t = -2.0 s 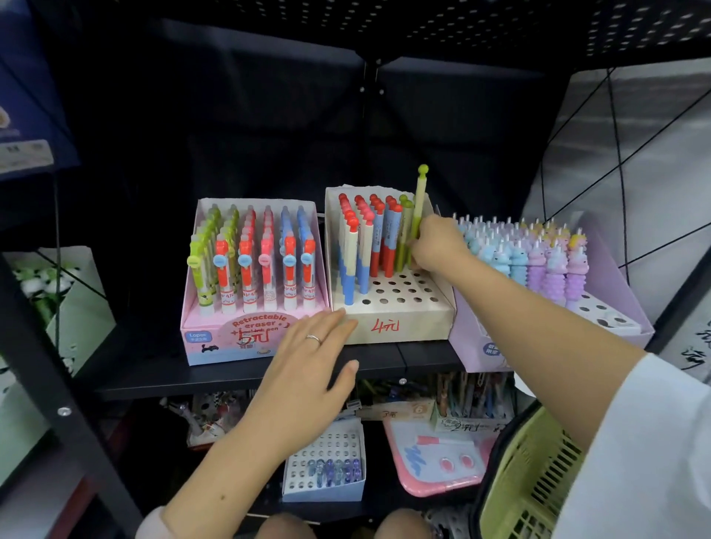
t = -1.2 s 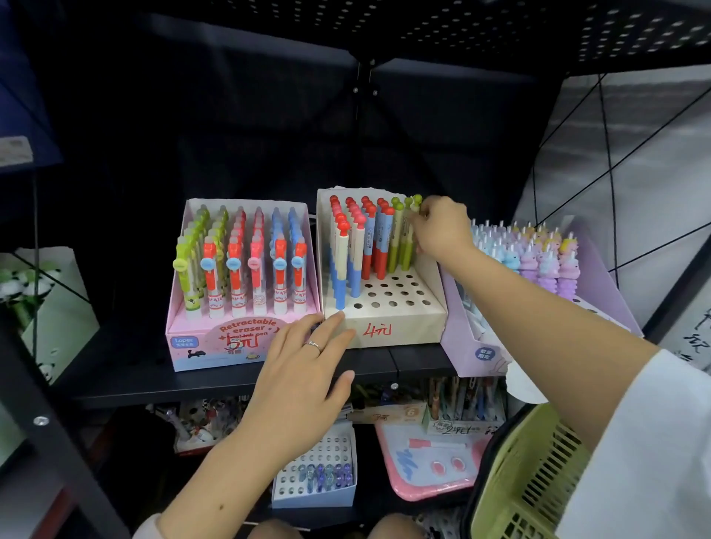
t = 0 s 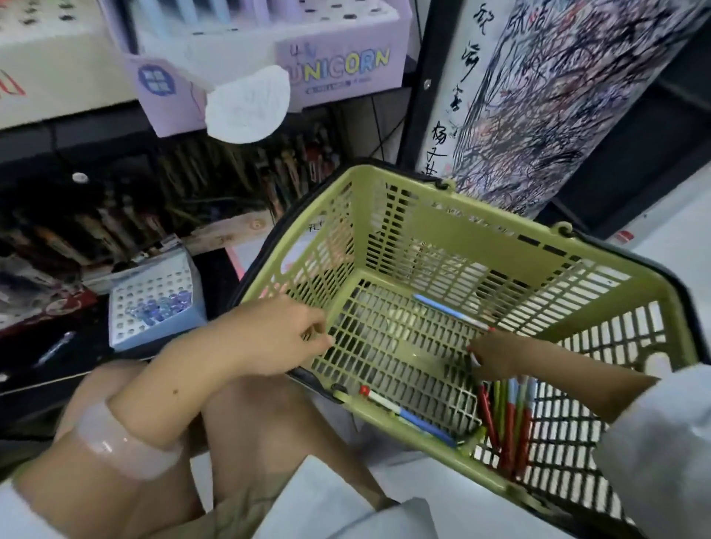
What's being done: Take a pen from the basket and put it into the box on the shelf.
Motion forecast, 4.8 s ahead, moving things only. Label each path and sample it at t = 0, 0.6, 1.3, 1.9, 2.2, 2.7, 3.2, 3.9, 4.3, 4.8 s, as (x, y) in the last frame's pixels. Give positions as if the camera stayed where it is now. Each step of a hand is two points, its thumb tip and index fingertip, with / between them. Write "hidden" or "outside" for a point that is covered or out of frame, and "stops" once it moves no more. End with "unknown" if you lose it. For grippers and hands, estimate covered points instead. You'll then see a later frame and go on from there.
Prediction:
red and light blue pen: hidden hidden hidden hidden (412, 210) (329, 87) outside outside outside outside
red and light blue pen: hidden hidden hidden hidden (400, 315) (268, 236) outside outside outside outside
red and light blue pen: hidden hidden hidden (388, 326) (394, 264) (265, 179) outside outside outside outside
left hand: (339, 332)/(326, 332) (413, 357)/(414, 355) (396, 318)/(404, 312) (365, 297)/(376, 295) (394, 286)/(397, 290) (296, 244)/(304, 270) outside outside outside outside
right hand: (470, 368)/(478, 363) (481, 378)/(513, 372) (403, 405)/(398, 361) (400, 343)/(399, 342) (391, 254)/(386, 266) (273, 182)/(247, 193) outside outside outside outside

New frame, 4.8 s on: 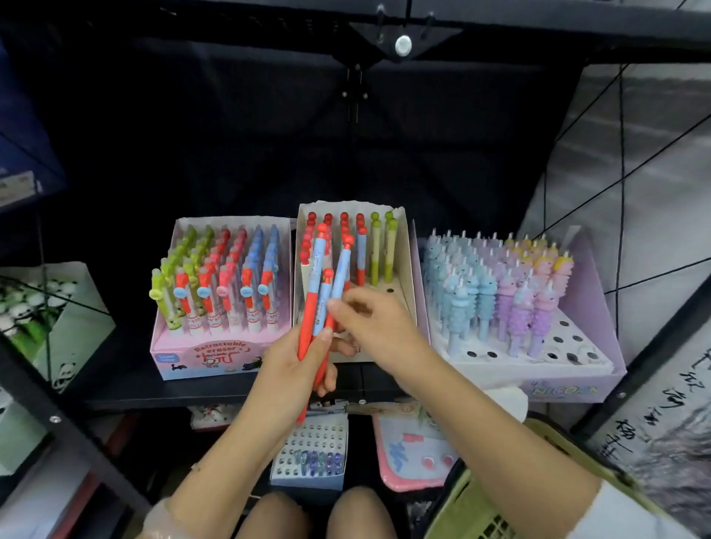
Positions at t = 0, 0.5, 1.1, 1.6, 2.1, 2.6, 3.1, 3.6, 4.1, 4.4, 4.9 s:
red and light blue pen: (337, 289) (381, 254) (355, 264) hidden hidden hidden hidden hidden hidden hidden hidden
red and light blue pen: (318, 328) (298, 325) (323, 316) (354, 272) (355, 262) hidden hidden hidden hidden hidden hidden
red and light blue pen: (312, 292) (290, 297) (305, 301) (306, 299) (316, 297) (378, 260) (365, 277) (365, 277) hidden hidden hidden
left hand: (326, 325)/(342, 325) (306, 333)/(319, 331) (313, 335)/(333, 339) (296, 328)/(309, 349) (312, 329)/(323, 337) (319, 348)/(320, 316) (341, 370)/(348, 340) outside/(513, 525) outside outside outside/(540, 531)
right hand: (329, 298)/(329, 318) (372, 258)/(373, 263) (324, 294)/(322, 307) (351, 268)/(353, 264) (326, 281)/(321, 292) (371, 252)/(375, 262) (364, 298)/(367, 284) outside outside outside outside

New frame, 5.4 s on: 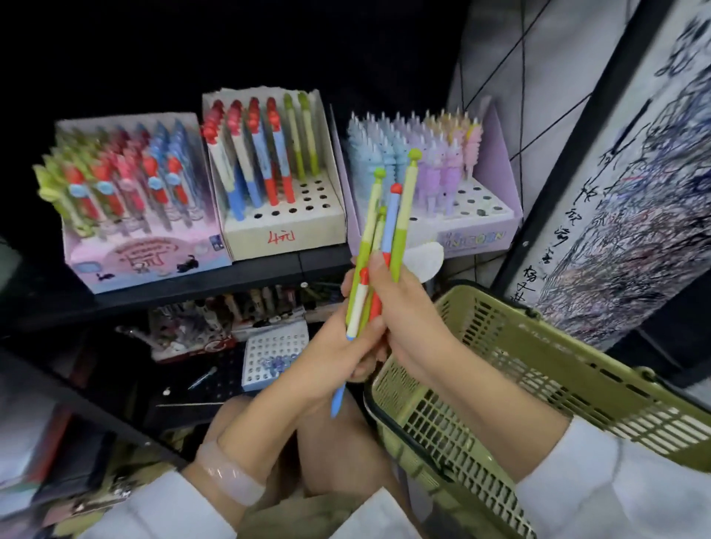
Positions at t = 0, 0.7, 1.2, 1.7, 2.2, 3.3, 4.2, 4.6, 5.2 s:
green and cream pen: (403, 217) (277, 173) (324, 109) (306, 133) (288, 128) (288, 128) (288, 128) hidden hidden
red and light blue pen: hidden (257, 190) (229, 192) (224, 188) (216, 186) (244, 159) (244, 159) hidden hidden
red and light blue pen: (386, 247) (264, 215) (232, 205) (229, 204) (223, 204) (238, 201) (294, 176) stops
green and cream pen: hidden hidden hidden hidden hidden (220, 201) (234, 202) (267, 156) (323, 126)
green and cream pen: (366, 242) (226, 184) (191, 173) (188, 172) (181, 171) (180, 174) (199, 172) stops
green and cream pen: (372, 267) (243, 220) (213, 210) (208, 211) (202, 208) (207, 207) (218, 209) stops
white and blue pen with red top: (351, 337) (241, 286) (214, 269) (205, 276) (199, 272) (207, 275) (217, 276) stops
left hand: (386, 313)/(381, 320) (275, 263)/(272, 278) (243, 243)/(250, 266) (237, 249)/(246, 274) (231, 245)/(244, 271) (236, 247)/(237, 262) (242, 248)/(256, 251) (243, 243)/(257, 250) (238, 243)/(249, 253)
right hand: (365, 251)/(347, 281) (250, 209)/(233, 210) (313, 107)/(310, 121) (306, 148)/(308, 158) (222, 182)/(217, 197) (216, 195)/(226, 207) (280, 184)/(288, 185) (264, 140)/(263, 153) (322, 117)/(330, 120)

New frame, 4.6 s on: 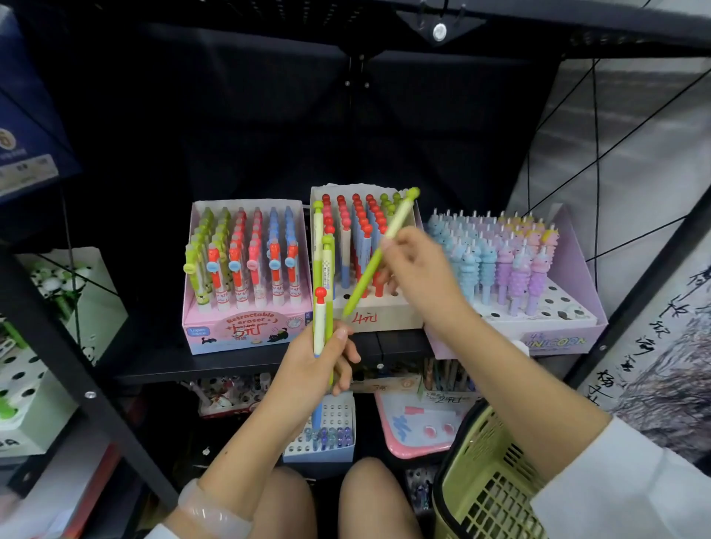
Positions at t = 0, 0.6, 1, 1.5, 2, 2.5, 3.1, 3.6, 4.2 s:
green and cream pen: (380, 253) (413, 222) (398, 236) hidden hidden hidden hidden hidden hidden
green and cream pen: (318, 253) (313, 255) (305, 255) (340, 260) (419, 217) (400, 227) hidden hidden hidden
green and cream pen: hidden hidden hidden hidden (349, 306) (335, 308) (346, 305) (445, 205) (410, 232)
green and cream pen: (328, 289) (323, 290) (315, 287) (348, 294) (329, 290) (310, 282) (328, 283) (311, 279) (315, 285)
white and blue pen with red top: (319, 352) (314, 351) (307, 350) (330, 354) (323, 356) (315, 354) (321, 344) (308, 342) (303, 349)
left hand: (343, 326)/(353, 334) (337, 326)/(345, 336) (331, 324)/(338, 338) (357, 334)/(367, 344) (347, 329)/(365, 334) (338, 326)/(349, 322) (345, 315)/(362, 328) (328, 312)/(345, 318) (324, 319)/(338, 323)
right hand: (378, 240)/(378, 251) (415, 215)/(419, 217) (402, 214)/(405, 225) (342, 213)/(341, 239) (429, 187)/(434, 197) (404, 202)/(408, 206) (366, 283)/(348, 273) (421, 215)/(418, 215) (408, 248)/(411, 256)

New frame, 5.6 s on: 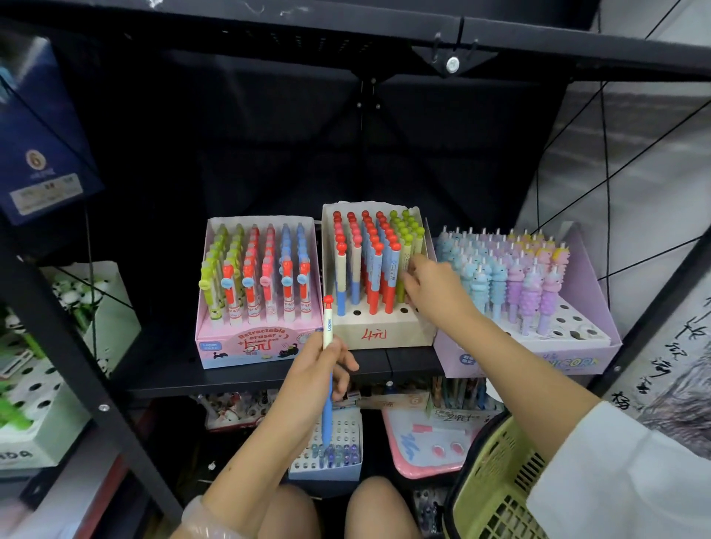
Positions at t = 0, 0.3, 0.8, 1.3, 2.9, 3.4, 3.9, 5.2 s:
white and blue pen with red top: (328, 361) (336, 352) (375, 260) (360, 272) hidden hidden hidden hidden
left hand: (335, 338)/(349, 349) (345, 335)/(362, 333) (330, 336)/(335, 310) (335, 340)/(343, 316) outside outside outside outside
right hand: (402, 268)/(410, 272) (359, 295)/(358, 302) (375, 243)/(382, 249) (359, 264)/(371, 282) outside outside outside outside

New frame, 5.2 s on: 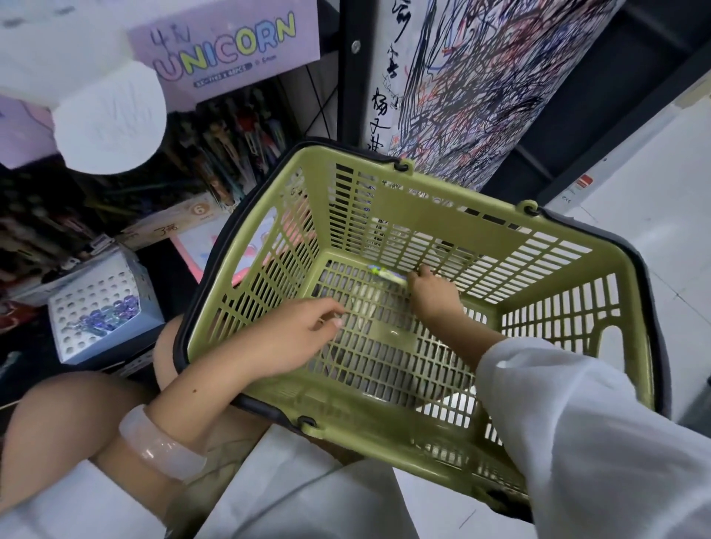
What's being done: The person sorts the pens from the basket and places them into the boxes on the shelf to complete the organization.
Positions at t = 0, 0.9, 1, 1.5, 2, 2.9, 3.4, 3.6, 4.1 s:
white and blue pen with pink top: (398, 276) (144, 448) (126, 472) outside hidden hidden hidden hidden hidden
green and cream pen: hidden (243, 276) (205, 312) outside outside outside hidden hidden hidden
green and cream pen: hidden (207, 324) (177, 369) outside hidden outside hidden hidden hidden
left hand: (346, 320)/(355, 304) (217, 304)/(209, 304) (198, 326)/(198, 296) outside outside outside outside outside outside
right hand: (423, 288)/(412, 272) (235, 304)/(257, 339) (210, 333)/(241, 360) outside outside outside outside unknown

